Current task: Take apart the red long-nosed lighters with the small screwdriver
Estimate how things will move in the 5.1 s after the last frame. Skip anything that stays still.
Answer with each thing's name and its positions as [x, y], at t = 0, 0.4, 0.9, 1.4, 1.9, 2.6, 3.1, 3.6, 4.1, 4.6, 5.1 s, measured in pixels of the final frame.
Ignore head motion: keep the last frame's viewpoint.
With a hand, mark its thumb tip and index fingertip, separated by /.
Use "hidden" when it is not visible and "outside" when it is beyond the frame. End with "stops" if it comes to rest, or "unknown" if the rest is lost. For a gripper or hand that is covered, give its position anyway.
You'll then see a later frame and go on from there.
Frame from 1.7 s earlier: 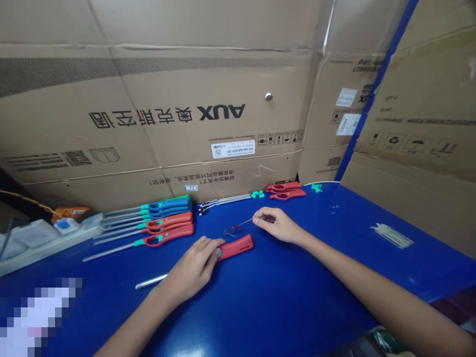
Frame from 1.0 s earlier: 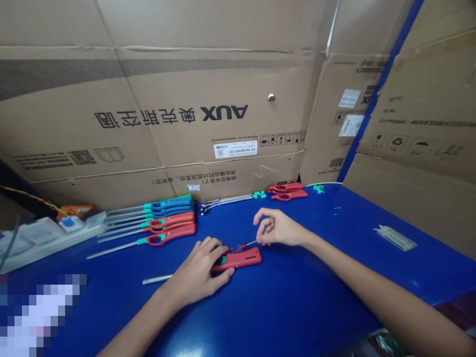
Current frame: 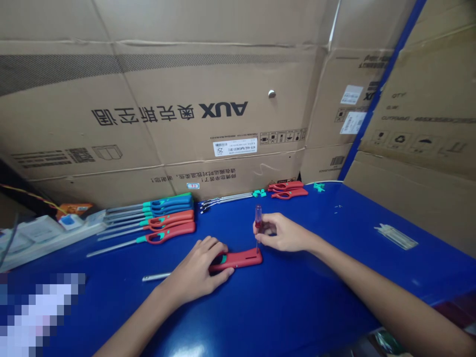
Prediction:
metal lighter nozzle tube with wires: [165, 276] [165, 275] [165, 275] [165, 276] [173, 263] [174, 263] [165, 267] stops
right hand: [256, 241]/[256, 236] [258, 244]/[257, 240] [253, 245]/[258, 242] [249, 245]/[255, 245] [249, 249]/[244, 227] [246, 237]/[244, 227] [254, 232]/[249, 224] [252, 233]/[249, 223] [255, 229]/[246, 215] [255, 234]/[246, 219] [253, 232]/[245, 215]

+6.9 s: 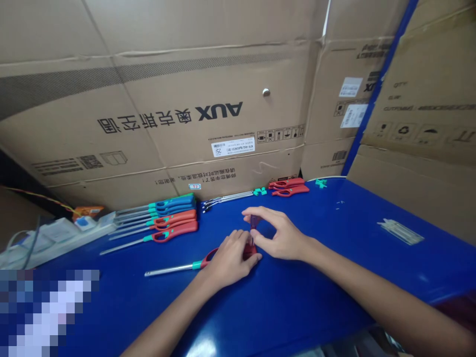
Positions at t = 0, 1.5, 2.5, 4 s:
small screwdriver with translucent purple handle: [252, 225] [250, 222] [253, 221] [263, 222]
left hand: [258, 255]/[252, 248] [256, 254]/[251, 248] [256, 254]/[251, 250] [250, 236]/[249, 242]
right hand: [253, 230]/[241, 214] [253, 226]/[243, 210] [253, 226]/[243, 209] [259, 230]/[251, 225]

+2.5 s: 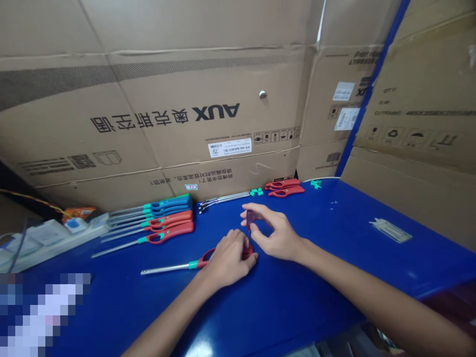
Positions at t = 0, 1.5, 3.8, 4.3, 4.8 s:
small screwdriver with translucent purple handle: [250, 221] [259, 223] hidden hidden [362, 250]
red long-nosed lighter body (main shell): [225, 256] [222, 259] hidden hidden [335, 243]
metal lighter nozzle tube with wires: [167, 269] [164, 270] hidden hidden [286, 221]
small green nozzle collar: [193, 265] [190, 266] hidden hidden [264, 197]
left hand: [253, 255]/[247, 250] [246, 237]/[246, 242] unknown
right hand: [250, 226]/[239, 210] [256, 231]/[248, 225] unknown

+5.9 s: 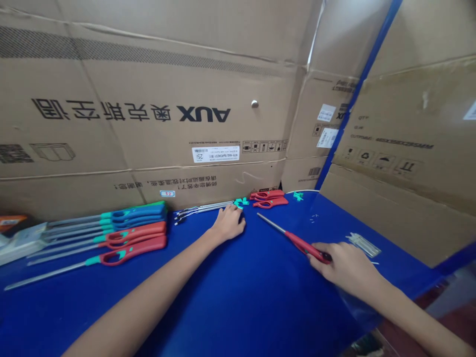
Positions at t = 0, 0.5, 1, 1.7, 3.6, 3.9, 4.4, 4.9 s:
small screwdriver with translucent purple handle: [326, 257] [303, 258] [234, 267] [252, 244] [348, 240] [240, 279] [228, 293] [289, 211]
red long-nosed lighter body (main shell): [306, 248] [281, 256] [222, 272] [232, 277] hidden [218, 290] [213, 302] [223, 291]
metal lighter nozzle tube with wires: [271, 223] [244, 239] [161, 279] [175, 289] hidden [174, 301] [168, 305] [148, 327]
green plastic lighter trigger: hidden [280, 260] [221, 275] [218, 280] hidden [205, 296] [205, 299] [275, 209]
left hand: [244, 219]/[243, 217] [238, 242]/[244, 226] [200, 273]/[202, 276] [197, 283]/[196, 286] unknown
right hand: [314, 254]/[313, 259] [284, 261]/[291, 272] [219, 292]/[217, 276] [236, 247]/[239, 250] [325, 237]/[328, 241] [224, 296]/[227, 289] [211, 309]/[213, 299] [275, 213]/[277, 215]

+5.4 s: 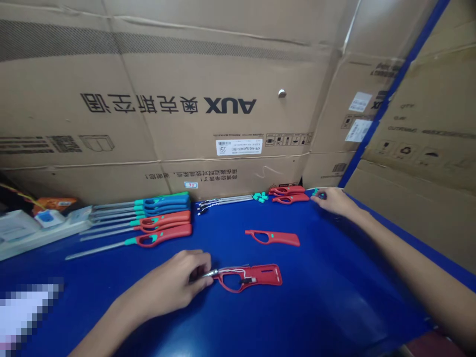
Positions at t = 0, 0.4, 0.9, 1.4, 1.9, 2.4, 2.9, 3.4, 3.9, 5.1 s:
small screwdriver with translucent purple handle: [323, 195] [258, 271] [254, 271] [235, 240] [247, 206] [236, 203] [250, 205] [273, 231] [275, 237] [272, 266]
red lighter cover half with green switch: [274, 238] [274, 238] [274, 238] [274, 238] [274, 238] [274, 238] [274, 238] [278, 249] [264, 246] [247, 273]
metal lighter nozzle tube with wires: [196, 278] [194, 266] [200, 270] [194, 231] [226, 206] [219, 204] [228, 205] stops
left hand: [210, 277]/[205, 281] [211, 267]/[214, 268] [219, 263]/[217, 272] [185, 222]/[186, 226] [213, 245]/[210, 235] [218, 256]/[218, 253] [206, 280]/[217, 265] [212, 272]/[214, 274] [211, 274]/[214, 272] [216, 273]/[218, 273]
right hand: [311, 197]/[313, 201] [250, 286]/[250, 281] [246, 274]/[243, 271] [218, 242]/[214, 226] [243, 207]/[240, 209] [232, 209]/[232, 202] [244, 215]/[244, 212] [274, 251]/[266, 238] [275, 260]/[269, 245] [265, 289]/[259, 271]

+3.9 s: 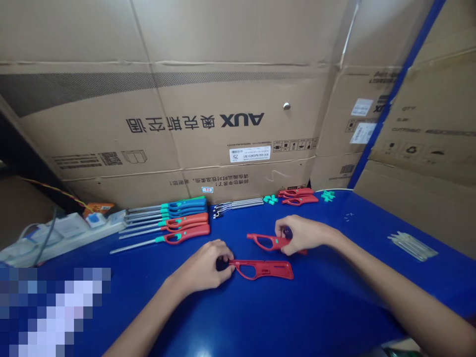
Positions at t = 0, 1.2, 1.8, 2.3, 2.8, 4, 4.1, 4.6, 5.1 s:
small screwdriver with translucent purple handle: [287, 233] [285, 259] [285, 262] [289, 264] [289, 261] [292, 266] stops
red lighter cover half with green switch: [277, 242] [263, 265] [263, 266] stops
right hand: [288, 254]/[282, 241] [280, 279]/[273, 264] [279, 280]/[276, 266] [280, 279]/[276, 266] [281, 279]/[277, 265] [282, 281]/[278, 269] [282, 280]/[279, 269] [282, 278]/[279, 266] [279, 277]/[279, 271]

